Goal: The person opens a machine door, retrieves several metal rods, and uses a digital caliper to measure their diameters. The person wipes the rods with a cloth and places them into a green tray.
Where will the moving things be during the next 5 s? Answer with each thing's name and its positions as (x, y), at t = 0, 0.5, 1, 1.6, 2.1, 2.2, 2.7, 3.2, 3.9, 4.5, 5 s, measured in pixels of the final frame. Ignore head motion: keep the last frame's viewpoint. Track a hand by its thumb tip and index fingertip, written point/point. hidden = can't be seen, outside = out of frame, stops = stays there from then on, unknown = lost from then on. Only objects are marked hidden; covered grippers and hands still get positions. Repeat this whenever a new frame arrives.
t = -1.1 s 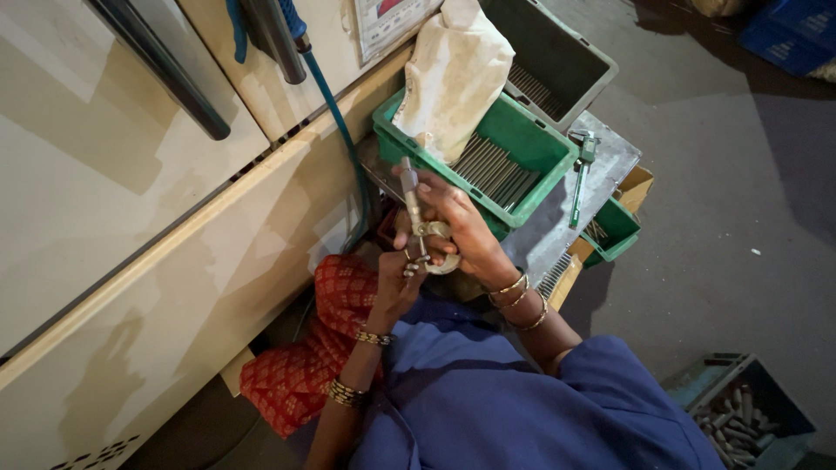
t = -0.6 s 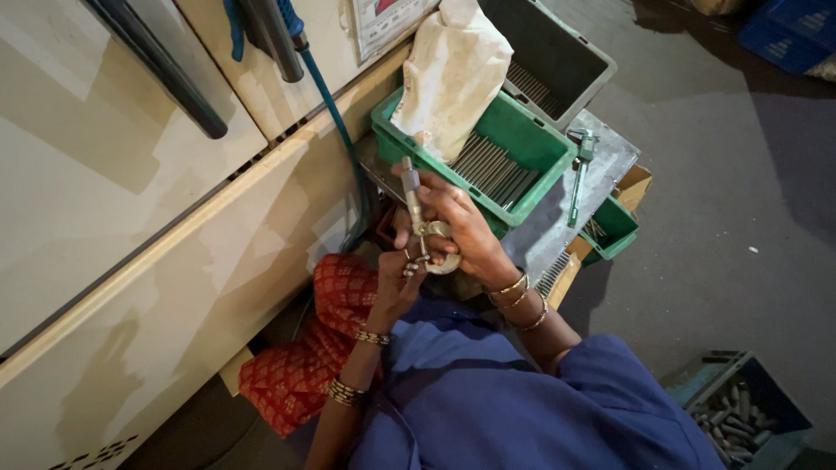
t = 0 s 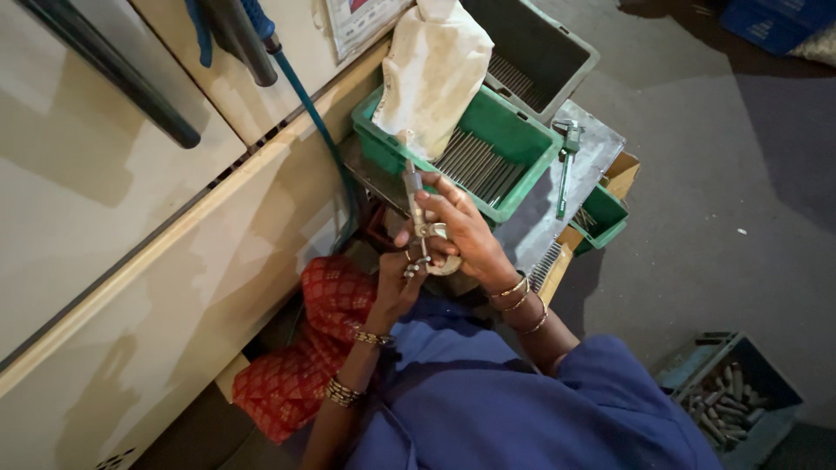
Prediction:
metal micrometer: (419, 226) (421, 225) (420, 227) (423, 228) (431, 229) (431, 229) (430, 229) (428, 230) (443, 243) stops
small bunch of metal rods: (414, 269) (414, 268) (415, 271) (417, 272) (422, 270) (421, 271) (420, 271) (420, 272) (431, 283) stops
left hand: (428, 257)/(443, 250) (428, 259)/(439, 254) (429, 260)/(440, 257) (434, 259)/(444, 257) (440, 261)/(454, 257) (439, 262)/(454, 256) (437, 260)/(452, 255) (437, 264)/(454, 255) (447, 274)/(451, 282) stops
right hand: (424, 193)/(409, 177) (429, 191)/(408, 174) (428, 191)/(401, 172) (430, 193)/(406, 179) (443, 196)/(418, 180) (436, 195)/(418, 182) (435, 195)/(417, 182) (436, 195)/(411, 184) (477, 198)/(434, 189) (480, 205)/(437, 196) (462, 210)/(432, 199)

